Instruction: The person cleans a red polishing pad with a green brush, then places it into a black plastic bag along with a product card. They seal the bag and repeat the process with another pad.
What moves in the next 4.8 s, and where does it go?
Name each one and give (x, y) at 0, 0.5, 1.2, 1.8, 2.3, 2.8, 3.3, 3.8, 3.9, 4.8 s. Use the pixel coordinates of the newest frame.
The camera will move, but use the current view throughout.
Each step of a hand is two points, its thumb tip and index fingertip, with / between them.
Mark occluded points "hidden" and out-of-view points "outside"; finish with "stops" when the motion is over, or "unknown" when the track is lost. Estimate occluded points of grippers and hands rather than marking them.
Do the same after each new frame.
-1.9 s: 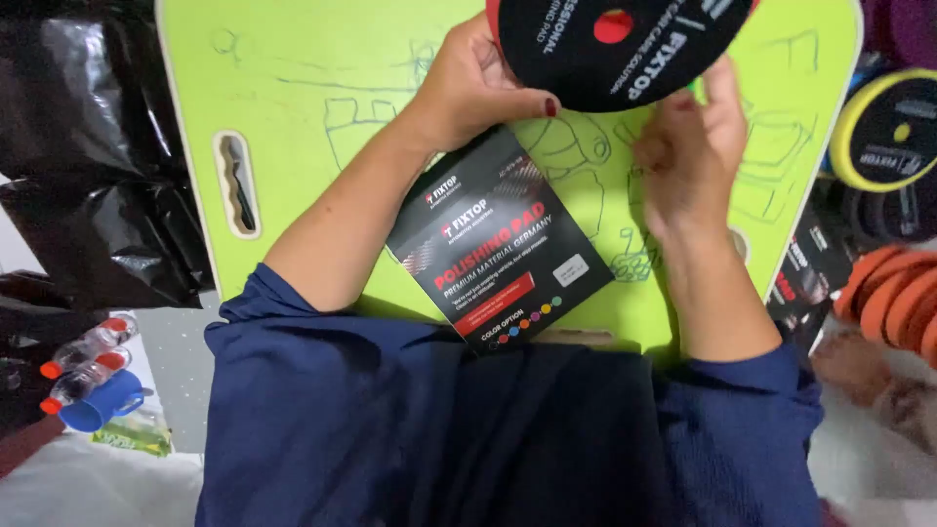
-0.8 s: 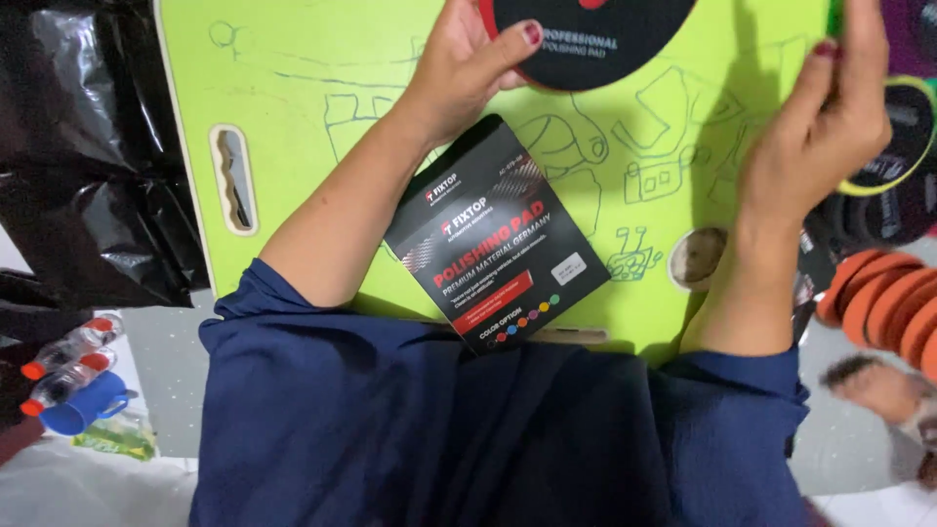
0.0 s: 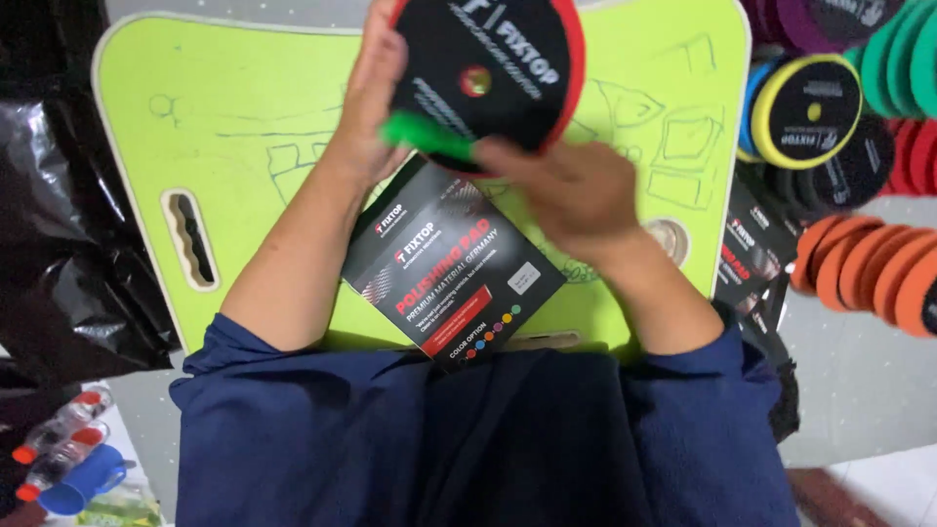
red polishing pad with black backing: (480, 79) (466, 83) (492, 67) (192, 175) (206, 278) (353, 161) (402, 129) (395, 147) (341, 127) (530, 0)
green brush with black bristles: (439, 142) (661, 28) (618, 19) (404, 189) (454, 177) (383, 240) (411, 131) outside (471, 88) outside
left hand: (391, 38)/outside (350, 40)/outside (423, 105)/outside (124, 250)/(112, 190) (49, 372)/(124, 271) (180, 161)/(292, 110) (280, 76)/(357, 39) (277, 123)/(352, 95) (210, 115)/(283, 66) (224, 14)/outside
right hand: (526, 167)/(487, 144) (667, 56)/(671, 4) (564, 161)/(584, 94) (508, 221)/(554, 226) (548, 229)/(510, 211) (443, 261)/(454, 261) (485, 145)/(458, 154) (604, 87)/(590, 21) (534, 136)/(501, 116) (597, 49)/(576, 70)

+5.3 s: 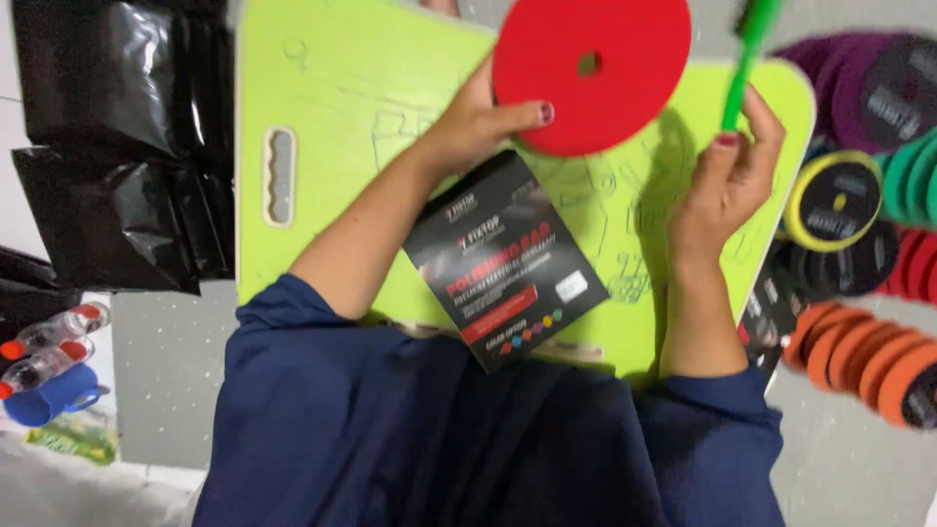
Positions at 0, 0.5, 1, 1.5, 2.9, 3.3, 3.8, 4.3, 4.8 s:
red polishing pad with black backing: (590, 63) (597, 82) (591, 110) (600, 114) (549, 103) (608, 82) (596, 89) (538, 68) (566, 131)
green brush with black bristles: (747, 62) (613, 98) (822, 39) (682, 31) (731, 80) (728, 13) (750, 33) (701, 157) (720, 265)
left hand: (541, 118)/(534, 29) (541, 133)/(549, 48) (535, 132)/(560, 68) (545, 155)/(564, 60) (441, 37)/outside (553, 170)/(565, 71) (537, 147)/(557, 50) (502, 97)/(506, 48) (549, 117)/(559, 106)
right hand: (722, 134)/(747, 93) (648, 148)/(640, 127) (791, 125)/(794, 86) (680, 131)/(707, 84) (701, 149)/(721, 101) (664, 124)/(653, 149) (738, 139)/(746, 86) (745, 174)/(727, 153) (643, 195)/(674, 86)

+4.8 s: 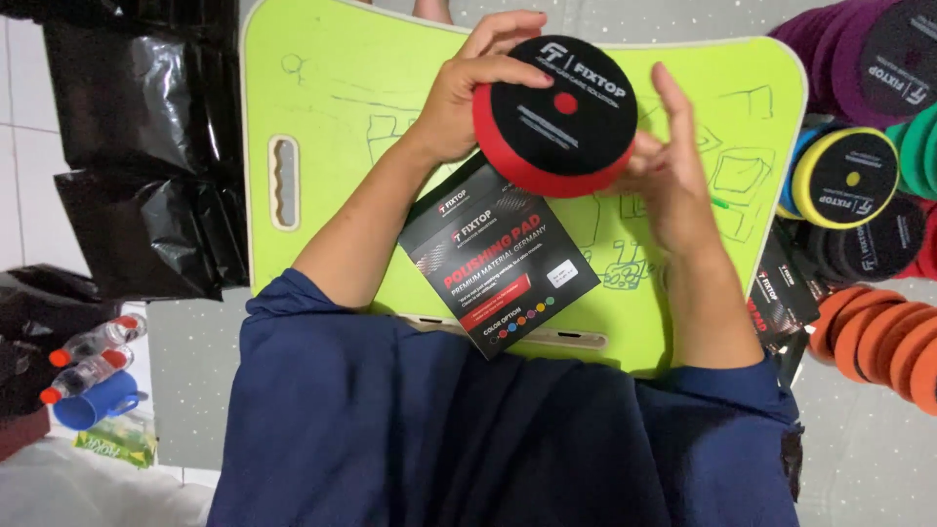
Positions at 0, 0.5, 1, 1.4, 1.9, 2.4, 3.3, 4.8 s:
red polishing pad with black backing: (556, 116) (556, 166) (638, 199) (601, 180) (678, 157) (607, 445) (601, 300) (518, 282)
black Fixtop polishing pad box: (498, 256) (498, 256) (511, 262) (535, 257) (522, 257) (536, 268) (533, 249) (513, 271)
left hand: (539, 103)/(547, 91) (387, 178)/(378, 130) (451, 288)/(444, 164) (492, 200)/(501, 151) (451, 192)/(444, 121) (471, 216)/(434, 162) (472, 245)/(487, 242) (439, 288)/(461, 247)
right hand: (635, 175)/(660, 68) (609, 160)/(594, 127) (700, 184)/(655, 142) (674, 188)/(643, 151) (722, 232)/(790, 142) (702, 455)/(706, 440) (642, 324)/(731, 298) (575, 312)/(582, 290)

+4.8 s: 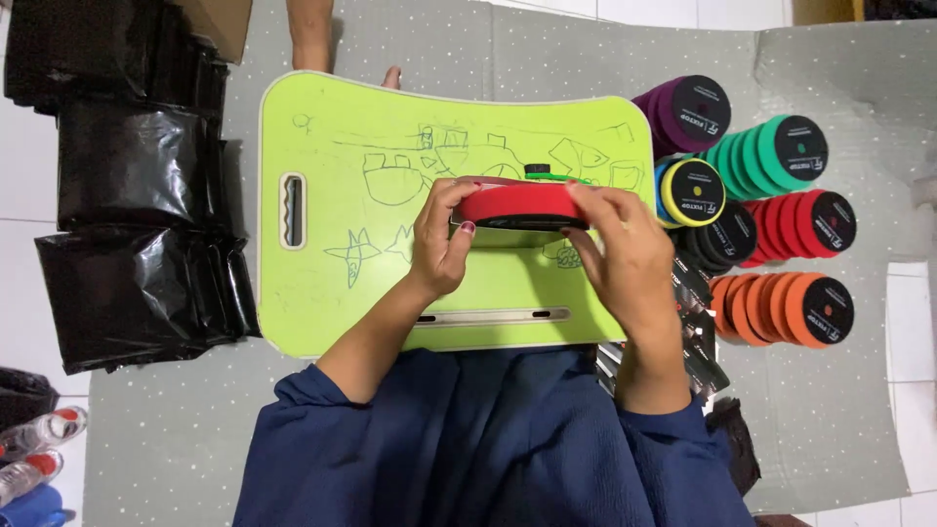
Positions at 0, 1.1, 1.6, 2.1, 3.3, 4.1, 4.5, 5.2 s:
red polishing pad with black backing: (524, 205) (497, 215) (511, 210) hidden hidden hidden hidden hidden
black Fixtop polishing pad box: (515, 212) (523, 213) (542, 210) (537, 194) (546, 216) (543, 231) stops
left hand: (469, 222)/(481, 186) (471, 230)/(484, 198) (461, 232)/(491, 206) (466, 225)/(465, 176) (477, 214)/(495, 197) (462, 241)/(495, 211) (474, 224)/(494, 210) (461, 224)/(501, 210)
right hand: (566, 226)/(570, 184) (507, 239)/(512, 207) (499, 232)/(489, 208) (665, 195)/(645, 167) (632, 218)/(594, 190) (646, 250)/(587, 236) (617, 246)/(590, 233) (606, 252)/(582, 251)

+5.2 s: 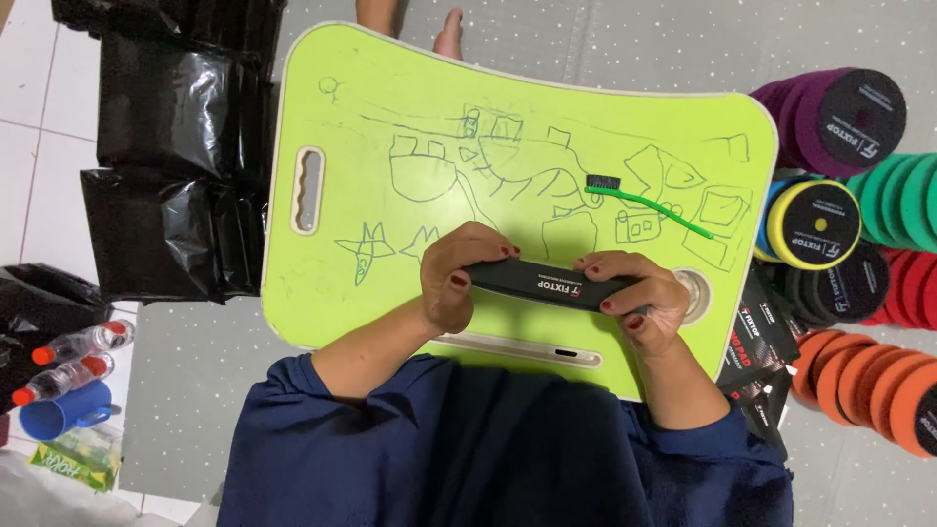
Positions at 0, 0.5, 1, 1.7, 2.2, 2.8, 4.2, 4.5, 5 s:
black Fixtop polishing pad box: (550, 285) (547, 292) (556, 254) (540, 245) (535, 239) (490, 236) (552, 237) stops
left hand: (450, 275)/(508, 256) (455, 276)/(506, 261) (511, 211)/(521, 193) (489, 187)/(506, 177) (531, 278)/(491, 178) (495, 287)/(498, 258) (657, 418)/(676, 431) (665, 423)/(676, 429) (671, 422)/(679, 421)
right hand: (629, 326)/(604, 310) (586, 325)/(599, 316) (644, 210)/(619, 211) (633, 190)/(613, 172) (497, 358)/(511, 315) (585, 379)/(595, 352) (673, 426)/(693, 424) (667, 421)/(686, 417) (655, 413)/(684, 414)

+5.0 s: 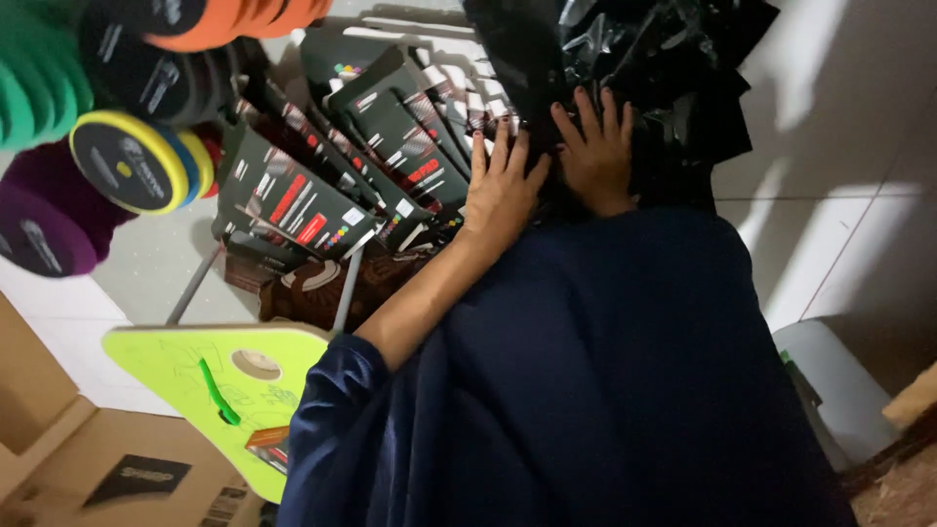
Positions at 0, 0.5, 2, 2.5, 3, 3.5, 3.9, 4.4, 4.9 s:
black plastic bag with handle cutout: hidden (591, 125) (89, 455) (118, 446) (180, 372) (149, 425) (142, 422) (139, 451) (92, 500)
left hand: (536, 177)/(543, 151) (496, 213)/(489, 160) outside (194, 512)/(151, 515) outside/(156, 499) (209, 473)/(201, 481) (203, 482)/(179, 483) (181, 513)/outside (143, 483)/(137, 486)
right hand: (560, 144)/(555, 105) (601, 136)/(604, 99) outside (52, 351)/(57, 347) (53, 347)/(53, 348) (27, 358)/(41, 338) (22, 340)/(37, 322) (106, 341)/(90, 328) (121, 480)/(101, 458)

